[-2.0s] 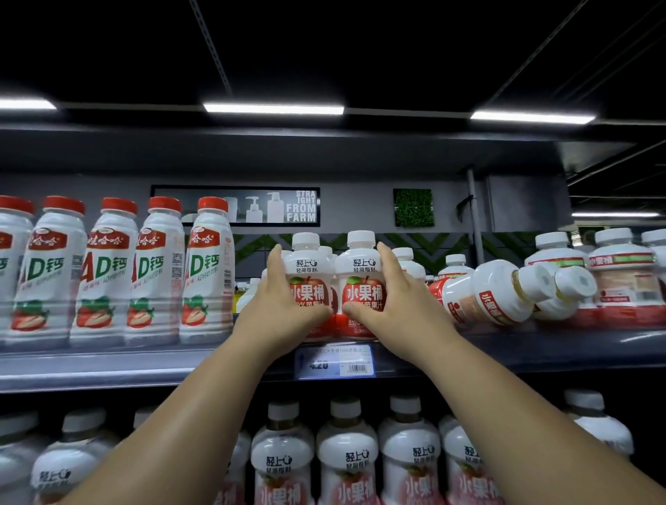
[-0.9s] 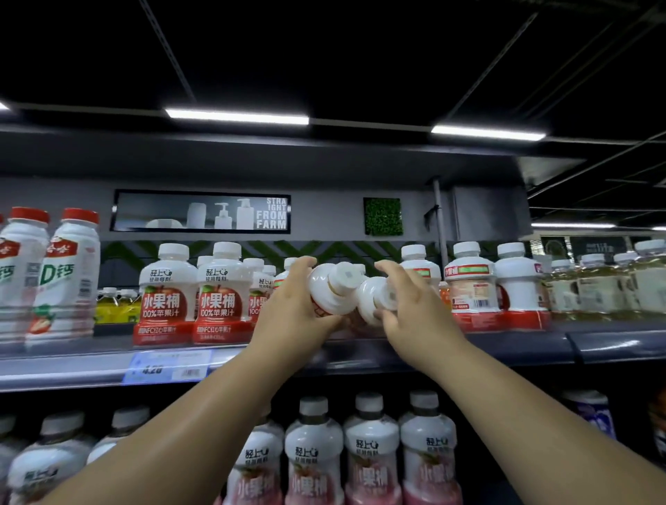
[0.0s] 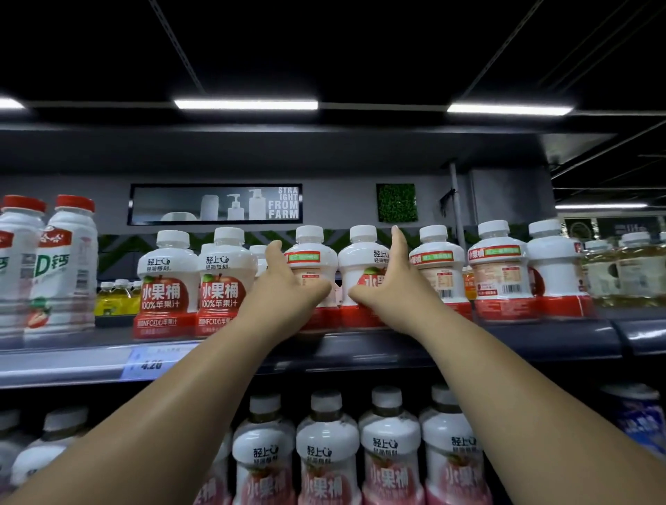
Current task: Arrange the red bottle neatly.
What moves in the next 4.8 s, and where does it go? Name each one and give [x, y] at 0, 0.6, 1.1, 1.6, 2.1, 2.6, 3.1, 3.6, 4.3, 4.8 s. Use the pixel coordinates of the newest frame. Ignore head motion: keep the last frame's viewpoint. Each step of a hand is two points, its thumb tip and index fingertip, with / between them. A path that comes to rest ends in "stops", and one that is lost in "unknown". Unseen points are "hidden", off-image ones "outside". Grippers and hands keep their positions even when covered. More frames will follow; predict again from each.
white and red juice bottle: [310, 276] [303, 276] [295, 277] [286, 280] stops
white and red juice bottle: [364, 275] [359, 275] [354, 275] [355, 276] [355, 276] [346, 276] [339, 276] [346, 274] stops
white and red juice bottle: [438, 273] [438, 273] [438, 273] [438, 273] [438, 273] [438, 273] [438, 273] [434, 273] [391, 275] [395, 275]
left hand: [331, 283]/[282, 239] [328, 289]/[275, 240] [319, 299]/[265, 228] [265, 300]/[251, 245] [242, 302]/[226, 243] [256, 299]/[239, 238] [306, 298]/[291, 245] [392, 296]/[375, 242] [373, 299]/[354, 251] [370, 288]/[351, 237]
right hand: [348, 289]/[396, 223] [341, 294]/[386, 228] [339, 296]/[373, 231] [275, 304]/[293, 237] [252, 302]/[301, 228] [306, 284]/[335, 237] [312, 298]/[363, 235] [423, 290]/[464, 224] [375, 298]/[417, 235] [373, 299]/[421, 237]

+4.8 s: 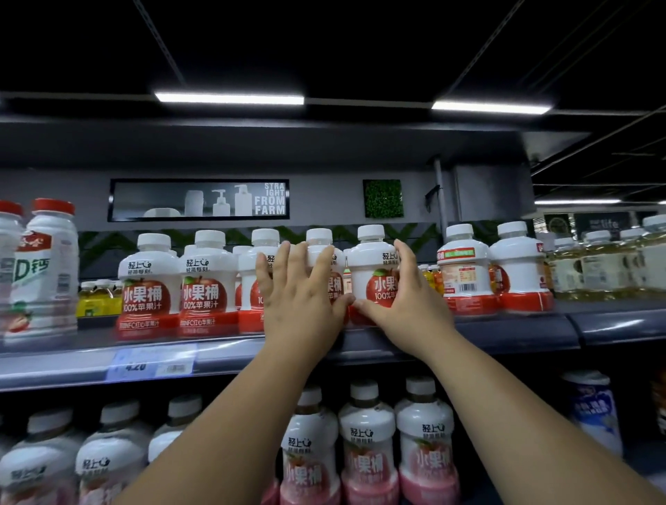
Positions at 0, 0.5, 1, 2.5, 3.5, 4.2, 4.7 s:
white and red juice bottle: [465, 271] [465, 271] [471, 268] [420, 271] stops
white and red juice bottle: [519, 268] [519, 268] [523, 267] [532, 267] [492, 268] [473, 269] [473, 269]
left hand: [349, 288]/[330, 239] [338, 297]/[330, 246] [496, 285]/[470, 237] [401, 293]/[383, 248] [466, 289]/[440, 246] [457, 296]/[438, 248] [458, 298]/[442, 247]
right hand: [351, 298]/[397, 239] [366, 298]/[399, 240] [525, 283]/[539, 237] [416, 290]/[446, 235] [485, 287]/[521, 235] [476, 291]/[506, 236] [477, 294]/[502, 237]

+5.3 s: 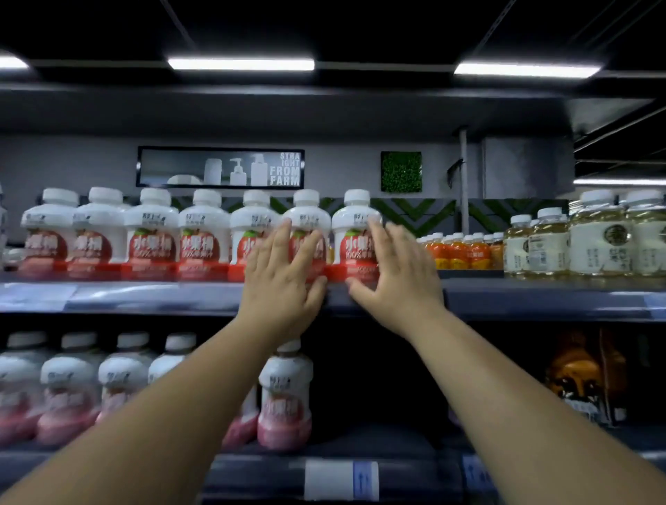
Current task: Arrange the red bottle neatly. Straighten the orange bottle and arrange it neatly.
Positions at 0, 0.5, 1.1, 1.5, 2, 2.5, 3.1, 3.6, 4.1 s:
left hand: [322, 274]/[313, 228] [234, 422]/[240, 348] outside outside outside outside outside outside outside
right hand: [346, 277]/[376, 213] [264, 419]/[278, 364] outside outside outside outside outside outside/[226, 496] outside/[134, 504]

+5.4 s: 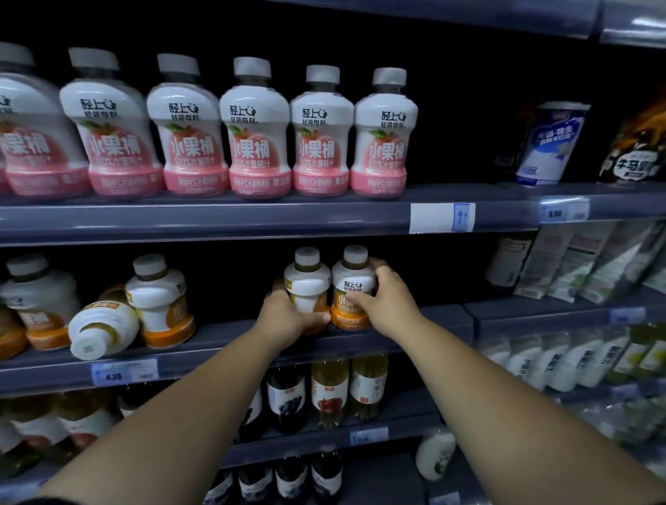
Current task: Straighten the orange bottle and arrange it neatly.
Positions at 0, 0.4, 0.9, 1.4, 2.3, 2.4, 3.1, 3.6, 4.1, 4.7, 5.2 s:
white and orange juice bottle: [160, 301] [160, 301] [160, 301] [160, 301] [159, 300] [160, 300] [207, 298] [211, 297] [255, 294] stops
white and orange juice bottle: [105, 324] [105, 324] [105, 324] [105, 324] [104, 321] [105, 319] [141, 303] [149, 299] [200, 295] [213, 296] [208, 297]
left hand: [329, 320]/[310, 299] [329, 319]/[306, 295] [318, 320]/[306, 298] [298, 332]/[271, 283] [121, 351]/[90, 308] [116, 343]/[93, 303] [160, 309]/[141, 292] [163, 337]/[161, 306] [217, 332]/[206, 312] [220, 328]/[211, 304] [119, 344]/[106, 309]
right hand: [347, 292]/[365, 262] [351, 294]/[361, 260] [345, 293]/[357, 259] [310, 309]/[328, 248] [129, 324]/[173, 271] [131, 320]/[171, 269] [192, 313]/[222, 264] [181, 325]/[238, 274] [235, 317]/[267, 299] [238, 338]/[263, 302] [138, 345]/[165, 304]

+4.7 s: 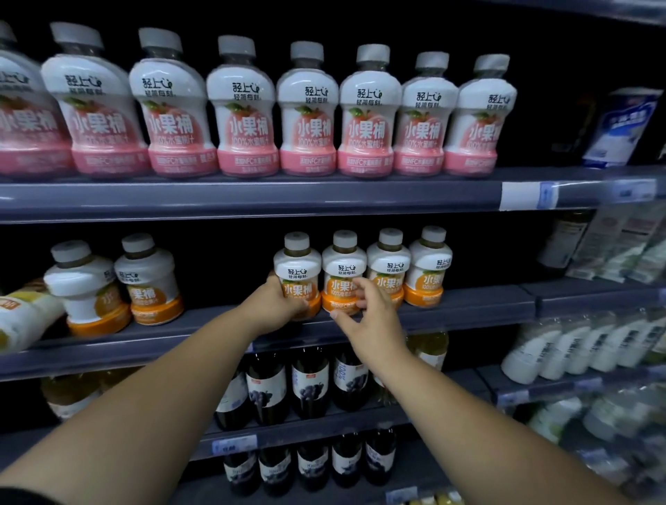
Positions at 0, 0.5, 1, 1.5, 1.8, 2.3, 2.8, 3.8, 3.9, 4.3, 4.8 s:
white and orange juice bottle: [149, 279] [149, 279] [146, 278] [187, 281] [211, 280] [227, 280] [243, 279] stops
white and orange juice bottle: [86, 288] [86, 288] [91, 286] [117, 274] [166, 283] [177, 283] [197, 282] stops
left hand: [309, 304]/[293, 283] [229, 315]/[211, 284] [92, 319]/[58, 280] [136, 289]/[90, 272] [172, 300]/[145, 280] [187, 312]/[163, 289] [205, 312]/[185, 287] [206, 310]/[186, 287] [206, 310]/[188, 288] [211, 319]/[197, 285] [171, 321]/[141, 277]
right hand: [334, 310]/[353, 278] [250, 316]/[266, 279] [122, 299]/[172, 260] [164, 301]/[203, 270] [193, 300]/[226, 273] [209, 301]/[247, 271] [228, 306]/[253, 287] [230, 299]/[257, 283] [231, 297]/[256, 285] [237, 319]/[258, 288] [164, 323]/[182, 281]

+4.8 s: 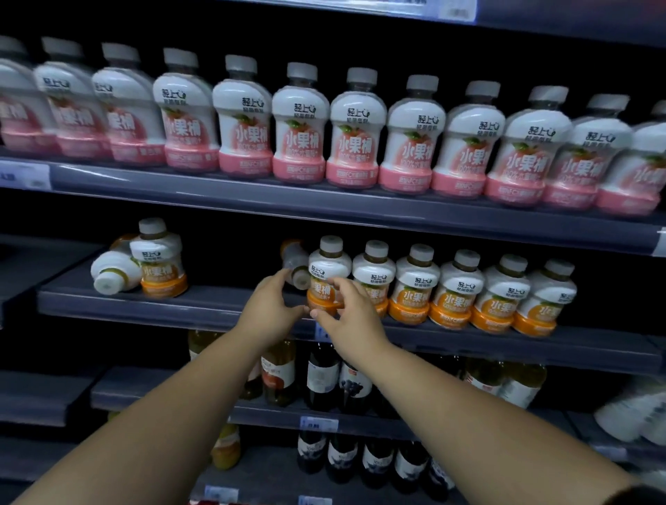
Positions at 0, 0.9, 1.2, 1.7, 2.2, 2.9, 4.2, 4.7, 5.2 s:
white and orange juice bottle: [297, 264] [297, 264] [281, 269] [251, 257] [238, 270] [273, 273] [275, 269] [214, 262] [214, 262]
white and orange juice bottle: [158, 258] [158, 258] [158, 258] [158, 258] [158, 258] [213, 261] [240, 267] [229, 265] hidden
left hand: [309, 307]/[287, 266] [218, 293]/[225, 264] [172, 292]/[180, 263] [176, 267]/[186, 245] [165, 267]/[141, 233] [221, 294]/[211, 274] [255, 304]/[243, 279] [156, 291]/[164, 261] [59, 292]/[63, 262]
right hand: [312, 308]/[327, 275] [259, 285]/[280, 267] [242, 276]/[262, 275] [223, 251]/[236, 233] [194, 279]/[235, 254] [248, 292]/[280, 271] [272, 302]/[304, 283] [154, 301]/[170, 274] [93, 286]/[111, 262]

